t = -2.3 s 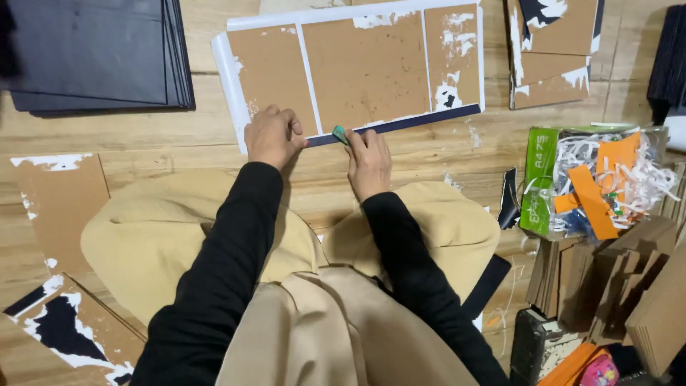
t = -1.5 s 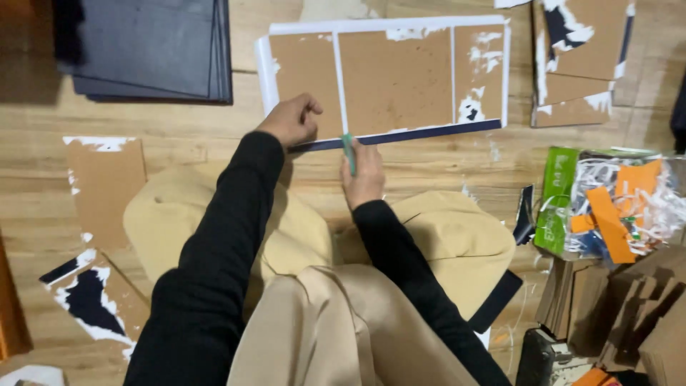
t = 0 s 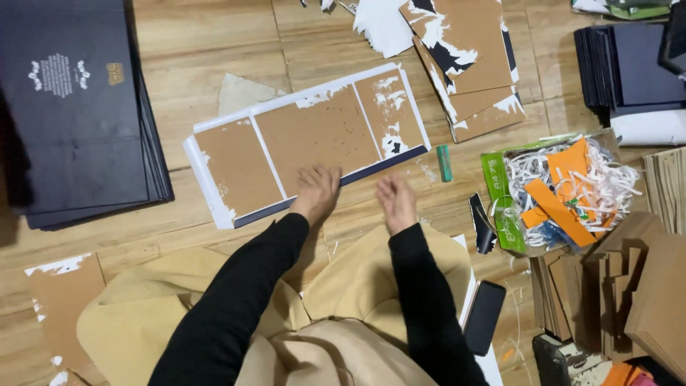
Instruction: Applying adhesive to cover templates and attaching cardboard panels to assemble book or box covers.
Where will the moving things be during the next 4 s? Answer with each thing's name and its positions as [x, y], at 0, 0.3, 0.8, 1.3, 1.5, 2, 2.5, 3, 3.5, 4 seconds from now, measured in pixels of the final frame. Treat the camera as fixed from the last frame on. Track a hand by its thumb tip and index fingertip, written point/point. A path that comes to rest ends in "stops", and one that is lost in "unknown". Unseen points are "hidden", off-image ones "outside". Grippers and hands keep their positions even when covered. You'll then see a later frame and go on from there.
navy cover with three cardboard panels: [315, 143] [312, 140] [310, 129] [331, 111] [324, 75] [297, 157] [298, 152] [299, 152] [298, 148] [299, 146]
left hand: [331, 185]/[332, 167] [331, 180]/[340, 160] [305, 189]/[308, 158] [282, 183]/[277, 146] [222, 181]/[194, 154] [285, 219]/[313, 209] [283, 200]/[286, 190] [285, 202]/[279, 190] [291, 196]/[281, 171] [331, 190]/[319, 163]
right hand: [394, 178]/[392, 174] [360, 161]/[362, 165] [355, 145]/[360, 151] [358, 151]/[383, 128] [405, 96]/[420, 66] [293, 110]/[272, 99] [295, 205]/[295, 176] [297, 200]/[301, 187] [323, 192]/[330, 177] [362, 180]/[375, 163]

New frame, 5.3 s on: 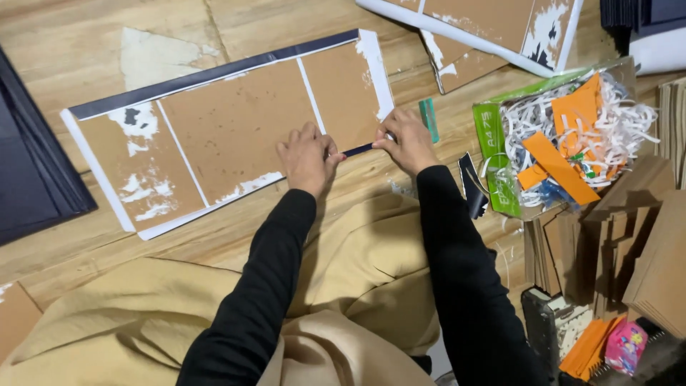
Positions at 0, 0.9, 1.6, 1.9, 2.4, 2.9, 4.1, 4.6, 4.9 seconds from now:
green lighter: [429, 120] [425, 119] [356, 156] [346, 162] [347, 160] [335, 162] [270, 191] [255, 204] [384, 143]
left hand: [344, 157]/[332, 158] [336, 156]/[329, 152] [288, 167]/[281, 163] [285, 164]/[281, 161] [288, 164]/[283, 162] [306, 164]/[305, 166] [221, 191]/[219, 190] [220, 195]/[216, 187] [225, 190]/[220, 185]
right hand: [371, 146]/[381, 140] [420, 129]/[432, 117] [346, 161]/[360, 150] [343, 168]/[350, 158] [343, 165]/[353, 156] [331, 168]/[339, 160] [269, 194]/[272, 186] [252, 207]/[257, 198] [379, 149]/[391, 144]

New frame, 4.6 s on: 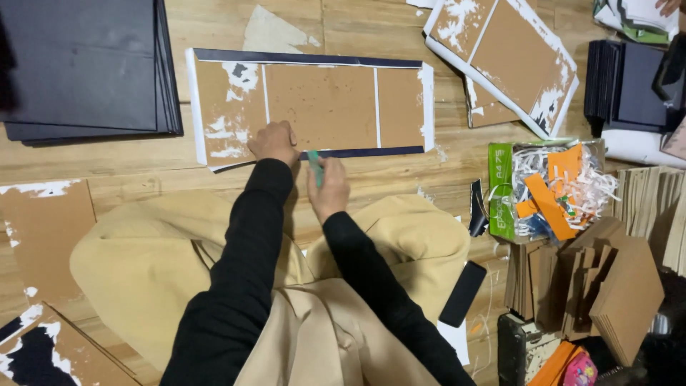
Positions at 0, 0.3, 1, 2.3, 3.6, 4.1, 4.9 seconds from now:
green lighter: [316, 168] [427, 149] [339, 158] [261, 159] [418, 144] [384, 149] [320, 157]
left hand: [291, 152]/[292, 144] [292, 151]/[292, 145] [269, 158]/[263, 151] [244, 150]/[246, 138] [257, 155]/[247, 127] [254, 127]/[247, 127] [283, 156]/[261, 127]
right hand: [311, 171]/[319, 164] [420, 154]/[432, 151] [337, 162]/[341, 153] [258, 165]/[259, 152] [414, 146]/[423, 136] [245, 172]/[245, 168] [312, 167]/[306, 153]

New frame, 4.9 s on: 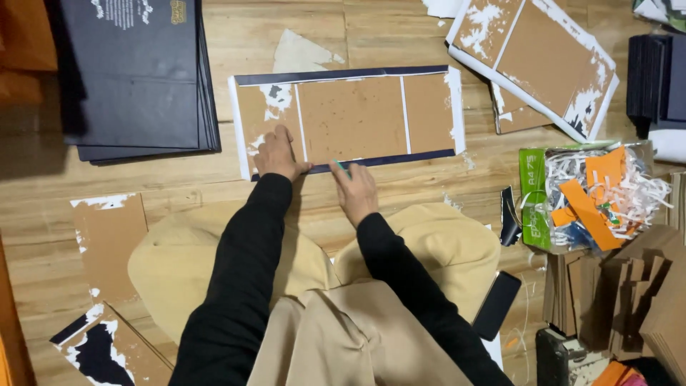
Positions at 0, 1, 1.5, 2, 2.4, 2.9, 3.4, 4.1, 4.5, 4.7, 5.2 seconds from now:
navy cover with three cardboard panels: [352, 120] [357, 120] [352, 114] [349, 115] [355, 114] [360, 113] [365, 121] [334, 43] [322, 102] stops
green lighter: [343, 168] [421, 162] [416, 153] [396, 164] [381, 172] hidden hidden [443, 198] stops
left hand: [308, 167]/[288, 141] [304, 141]/[291, 141] [305, 134]/[291, 140] [302, 122]/[290, 142] [328, 174]/[319, 139] [349, 197]/[336, 158] [354, 189]/[339, 150] [317, 164]/[315, 152] [283, 162]/[281, 161] [284, 159]/[284, 158] [339, 223]/[348, 193]
right hand: [336, 178]/[331, 165] [414, 168]/[421, 162] [409, 159]/[416, 152] [287, 181]/[277, 184] [380, 184]/[380, 171] [383, 79]/[382, 67] [354, 82]/[366, 73] [450, 22]/[463, 6] [390, 164]/[381, 169] [396, 191]/[389, 197] [384, 180]/[380, 182]

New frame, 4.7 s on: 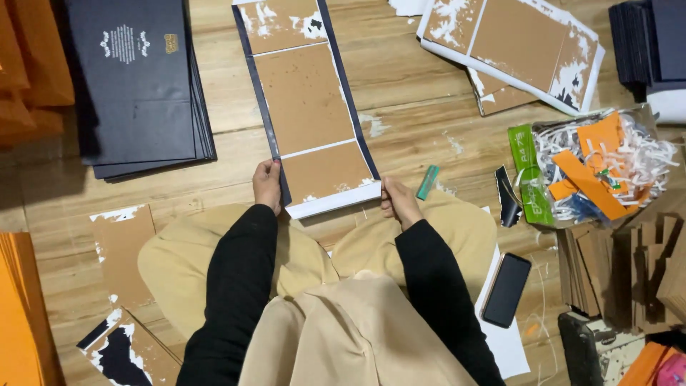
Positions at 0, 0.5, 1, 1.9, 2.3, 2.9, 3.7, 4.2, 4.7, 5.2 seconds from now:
navy cover with three cardboard panels: [305, 101] [306, 101] [304, 100] [305, 98] [307, 96] [305, 101] [306, 100] [307, 97] [310, 97] [302, 76]
green lighter: [428, 181] [428, 181] [428, 181] [428, 181] [426, 169] [367, 178] [367, 183] [367, 186] [414, 179] [414, 179]
left hand: [276, 162]/[277, 161] [331, 214]/[334, 183] [329, 201]/[325, 186] [330, 190]/[325, 183] [330, 188]/[326, 183] [328, 187]/[327, 181] [323, 184]/[322, 181] [320, 182]/[323, 181] [294, 170]/[274, 159] [272, 125]/[262, 112]
right hand: [385, 179]/[380, 187] [371, 169]/[370, 173] [379, 180]/[377, 173] [371, 179]/[378, 176] [420, 177]/[432, 171] [366, 185]/[371, 170] [292, 226]/[289, 216] [364, 192]/[370, 178] [376, 175]/[383, 164] [369, 166]/[372, 138]

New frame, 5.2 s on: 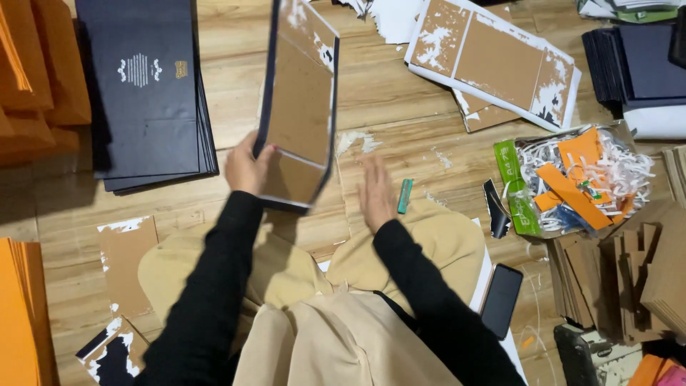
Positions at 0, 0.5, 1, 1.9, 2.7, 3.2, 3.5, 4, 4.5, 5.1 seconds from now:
navy cover with three cardboard panels: [299, 102] [306, 108] [309, 125] [308, 133] [306, 132] [305, 132] [297, 128] [293, 128] [294, 121] [294, 122]
green lighter: [404, 196] [404, 196] [404, 196] [404, 196] [404, 196] [404, 196] [404, 196] [376, 191] [383, 196] [373, 206]
left hand: [271, 146]/[263, 134] [257, 45]/[265, 55] [308, 150]/[287, 104] [312, 209]/[285, 180] [304, 218]/[303, 218] [320, 218]/[305, 203] [324, 215]/[310, 209] [320, 212]/[309, 206] [321, 208]/[360, 181] [320, 214]/[361, 192]
right hand: [361, 183]/[363, 157] [399, 124]/[409, 74] [334, 164]/[340, 159] [359, 183]/[363, 176] [344, 229]/[347, 204] [345, 212]/[352, 197] [366, 184]/[374, 174] [373, 197]/[381, 187] [383, 206]/[387, 197] [372, 213]/[380, 198]

